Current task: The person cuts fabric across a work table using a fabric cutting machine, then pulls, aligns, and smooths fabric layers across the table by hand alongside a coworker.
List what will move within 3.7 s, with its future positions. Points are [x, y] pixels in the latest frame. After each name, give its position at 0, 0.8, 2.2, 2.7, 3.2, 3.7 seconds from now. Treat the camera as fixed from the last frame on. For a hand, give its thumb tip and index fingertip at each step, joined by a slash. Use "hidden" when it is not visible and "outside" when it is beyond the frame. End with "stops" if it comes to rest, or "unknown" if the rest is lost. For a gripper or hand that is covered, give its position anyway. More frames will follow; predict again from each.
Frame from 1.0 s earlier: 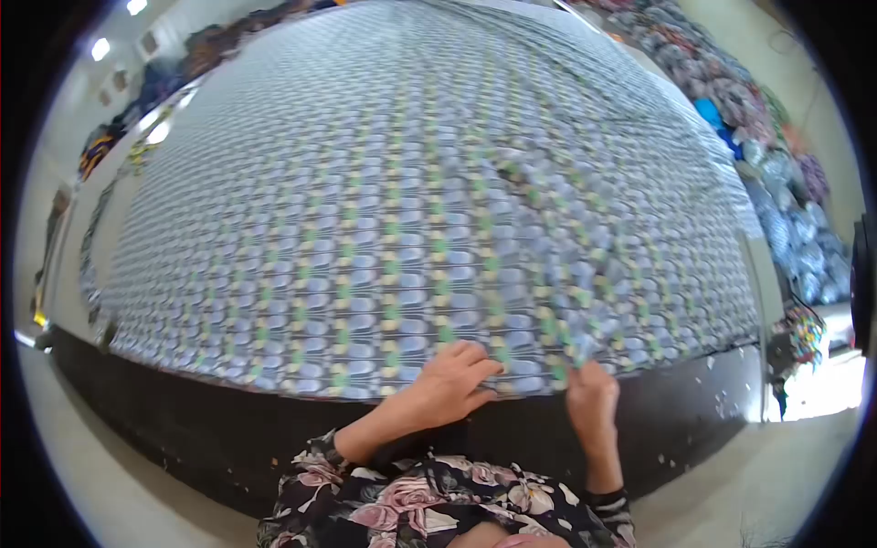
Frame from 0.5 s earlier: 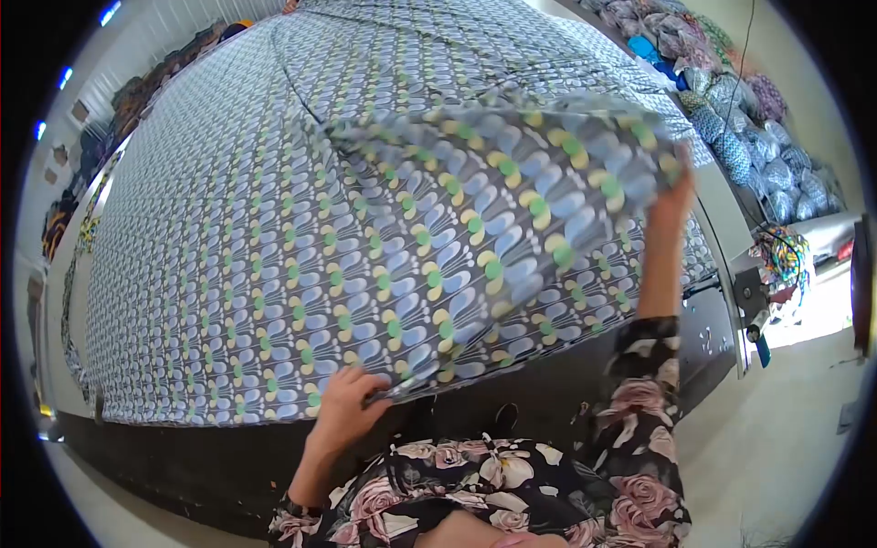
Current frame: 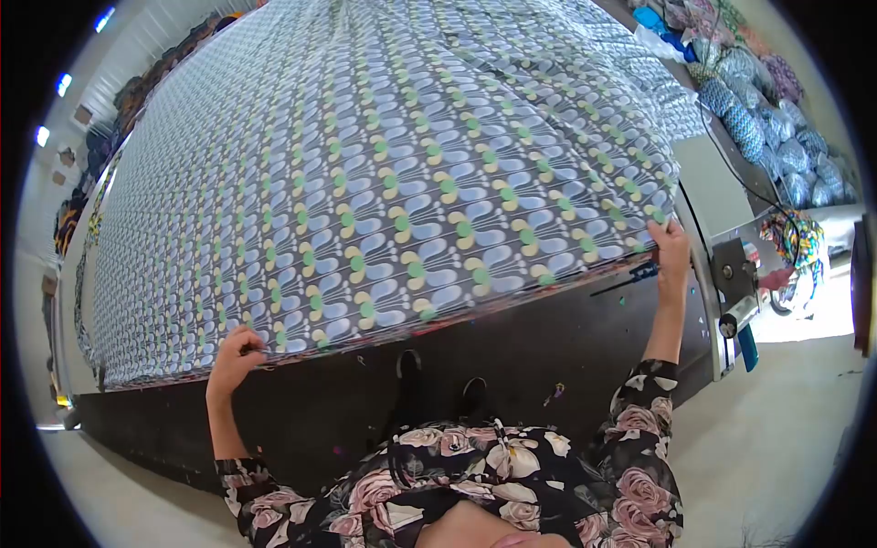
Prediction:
grey fabric sheet with blue, green and yellow pattern: [370, 178] [520, 104] [618, 119] [644, 120] [611, 128] [590, 137]
left hand: [261, 360]/[258, 351] [555, 279]/[558, 260] [565, 281]/[560, 263] [566, 279]/[560, 263] [568, 275]/[564, 267] [602, 228]/[599, 221]
right hand: [650, 223]/[649, 219] [649, 278]/[652, 273] [697, 178]/[686, 173] [749, 176]/[738, 164] [723, 209]/[718, 200] [717, 208]/[716, 210]

